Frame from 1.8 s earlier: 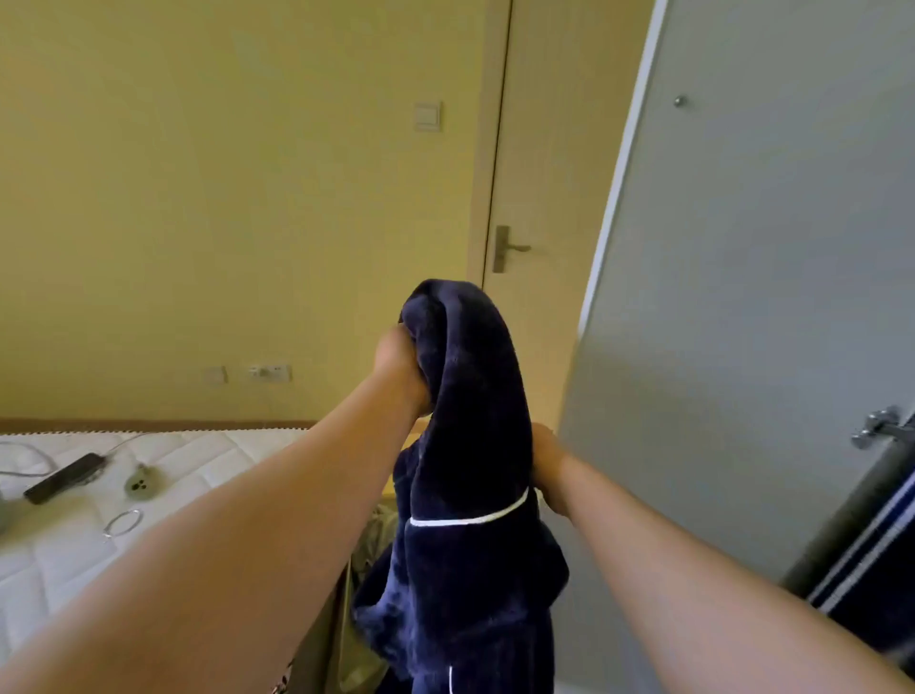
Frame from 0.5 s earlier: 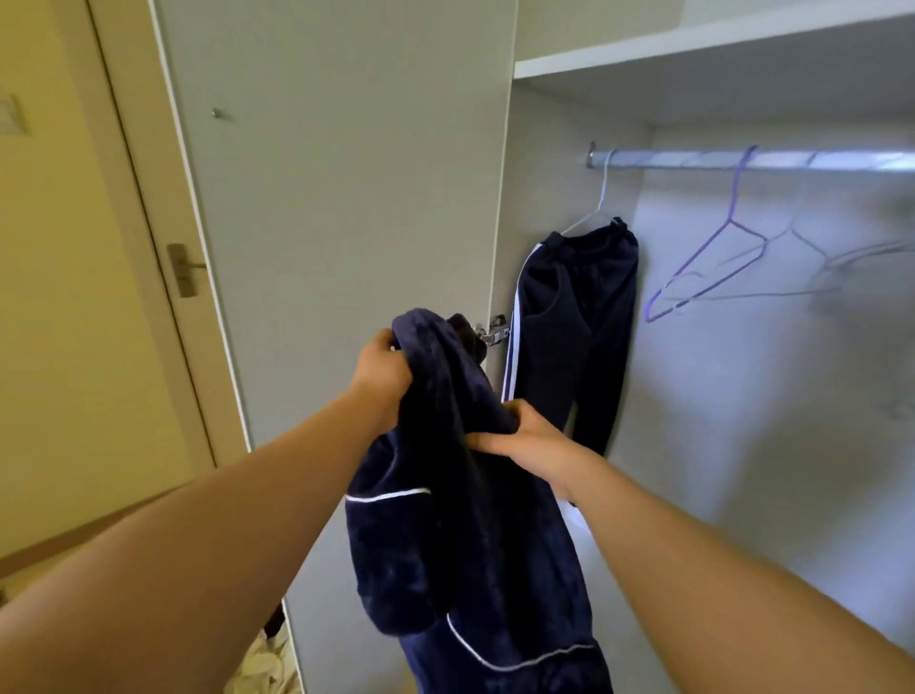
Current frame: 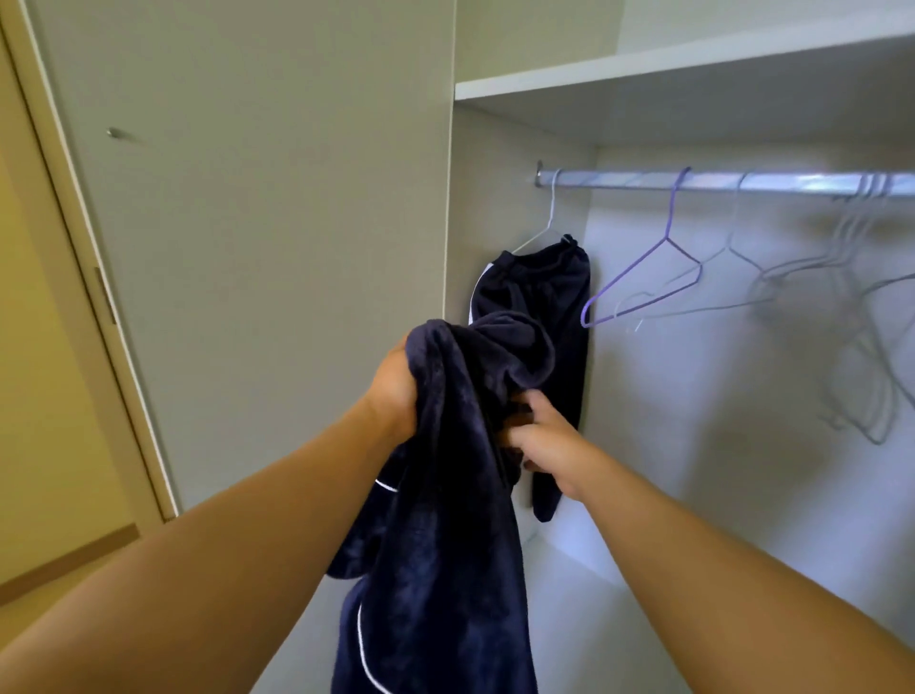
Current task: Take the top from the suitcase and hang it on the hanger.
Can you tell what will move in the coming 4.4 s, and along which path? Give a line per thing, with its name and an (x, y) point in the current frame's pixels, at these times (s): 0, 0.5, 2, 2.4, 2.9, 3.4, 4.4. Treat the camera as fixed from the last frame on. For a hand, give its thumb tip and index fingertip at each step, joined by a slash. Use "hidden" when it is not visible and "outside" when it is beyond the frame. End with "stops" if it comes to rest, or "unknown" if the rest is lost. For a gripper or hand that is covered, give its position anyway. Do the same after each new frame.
navy velour top: (443, 508) (493, 487) (592, 508) (627, 515) (625, 540) (605, 496) (543, 363)
right hand: (493, 430)/(499, 397) (541, 374)/(554, 339) (670, 359)/(647, 352) (623, 344)/(626, 336) (673, 400)/(651, 391) (663, 448)/(674, 435) (601, 264)/(596, 254)

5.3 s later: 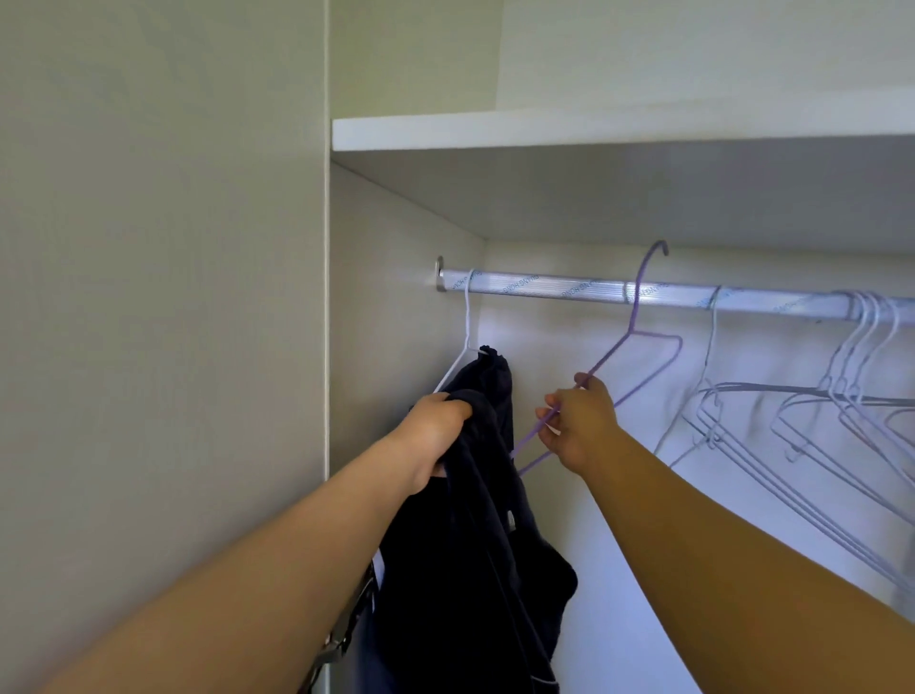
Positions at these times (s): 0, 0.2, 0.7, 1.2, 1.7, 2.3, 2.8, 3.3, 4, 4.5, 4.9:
navy velour top: (472, 558) (481, 594) outside outside outside outside hidden hidden outside outside hidden
purple hanger: (612, 372) (615, 378) (716, 550) outside outside outside outside outside (644, 513) outside outside
left hand: (468, 410)/(484, 410) (483, 432)/(503, 431) (548, 524)/(551, 481) outside outside (628, 643)/(603, 617) outside outside (519, 460)/(407, 555) unknown
right hand: (555, 404)/(564, 371) (575, 420)/(573, 382) (768, 612)/(757, 603) outside outside outside outside outside outside outside outside

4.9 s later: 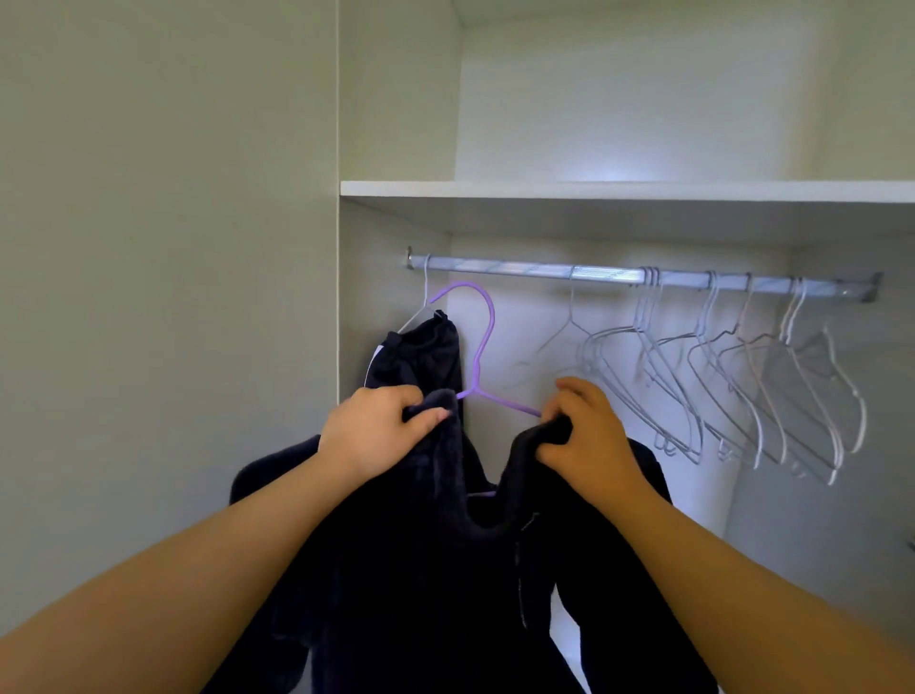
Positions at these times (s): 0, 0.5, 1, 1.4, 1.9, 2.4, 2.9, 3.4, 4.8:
navy velour top: (450, 572) (471, 577) (448, 594) (461, 587) (474, 606) (489, 610) (477, 613) (526, 601) (464, 409)
purple hanger: (475, 422) (498, 433) (456, 422) (463, 424) (474, 435) (508, 436) (501, 443) (515, 451) (466, 311)
left hand: (444, 401)/(407, 421) (447, 425)/(413, 435) (460, 390)/(435, 427) (462, 384)/(447, 415) (473, 392)/(457, 418) (454, 412)/(431, 439) (456, 416)/(440, 440) (402, 418)/(413, 422) (436, 314)/(442, 315)
right hand: (540, 441)/(540, 417) (572, 447)/(583, 441) (558, 433)/(566, 418) (607, 445)/(590, 445) (559, 435)/(564, 449) (553, 427)/(580, 450) (560, 463)/(585, 479) (565, 484)/(571, 492) (461, 322)/(461, 321)

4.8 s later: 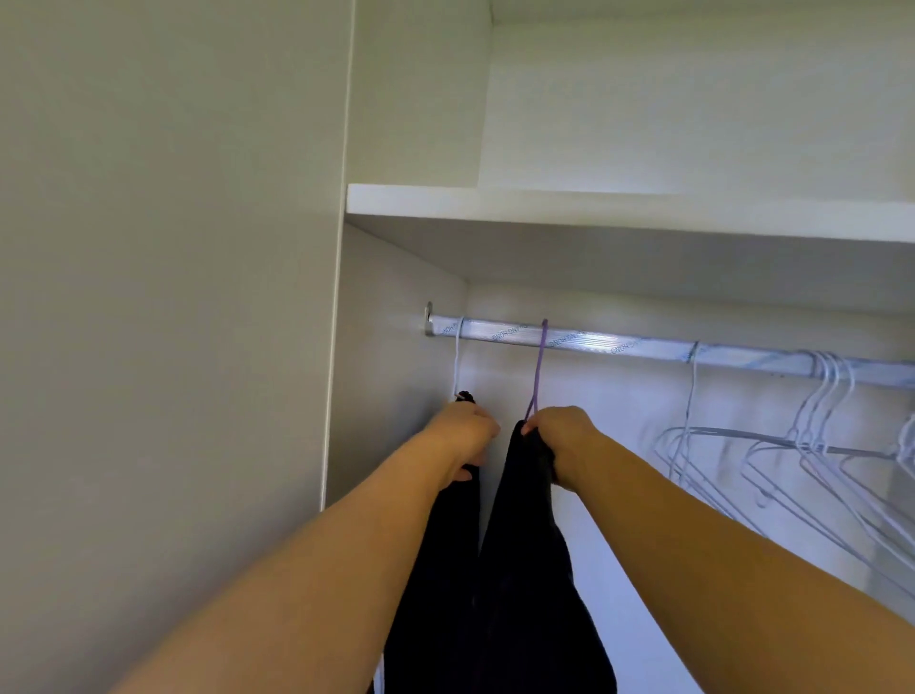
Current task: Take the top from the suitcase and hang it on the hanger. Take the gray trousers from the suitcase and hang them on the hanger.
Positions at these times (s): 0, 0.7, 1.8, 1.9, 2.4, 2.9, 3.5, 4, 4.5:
navy velour top: (532, 587) outside outside stops
purple hanger: (533, 415) (557, 454) hidden hidden hidden hidden hidden hidden hidden
left hand: (489, 424)/(498, 425) (483, 552)/(509, 566) unknown
right hand: (530, 437)/(523, 430) (555, 561)/(545, 551) unknown

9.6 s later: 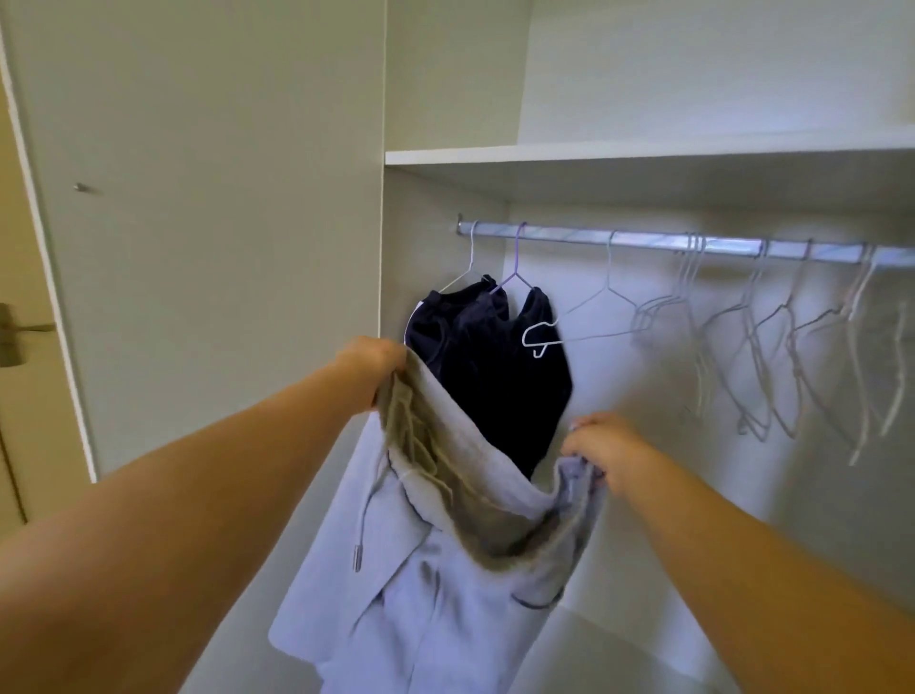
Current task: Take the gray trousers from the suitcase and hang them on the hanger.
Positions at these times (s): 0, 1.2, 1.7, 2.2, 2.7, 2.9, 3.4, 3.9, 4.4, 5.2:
gray trousers: (443, 544) (553, 427) (493, 405) (474, 392) (475, 398) (481, 402) (501, 405) (481, 433) (514, 558) (380, 565)
white wire hanger: (600, 318) (600, 318) (600, 318) (596, 300) (590, 297) (602, 305) (577, 309) (541, 358) (576, 449) (481, 431)
left hand: (397, 362)/(403, 361) (509, 325)/(509, 331) (503, 330)/(507, 333) (479, 317)/(480, 322) (487, 323)/(488, 326) (496, 325)/(497, 328) (502, 313)/(501, 316) (509, 326)/(519, 301) (503, 385)/(500, 375) (386, 370)/(387, 384)
right hand: (559, 453)/(556, 440) (591, 357)/(597, 356) (537, 320)/(548, 324) (554, 291)/(551, 291) (569, 304)/(560, 297) (578, 310)/(569, 307) (560, 300)/(561, 307) (530, 364)/(539, 376) (551, 406)/(547, 392) (455, 394)/(471, 396)

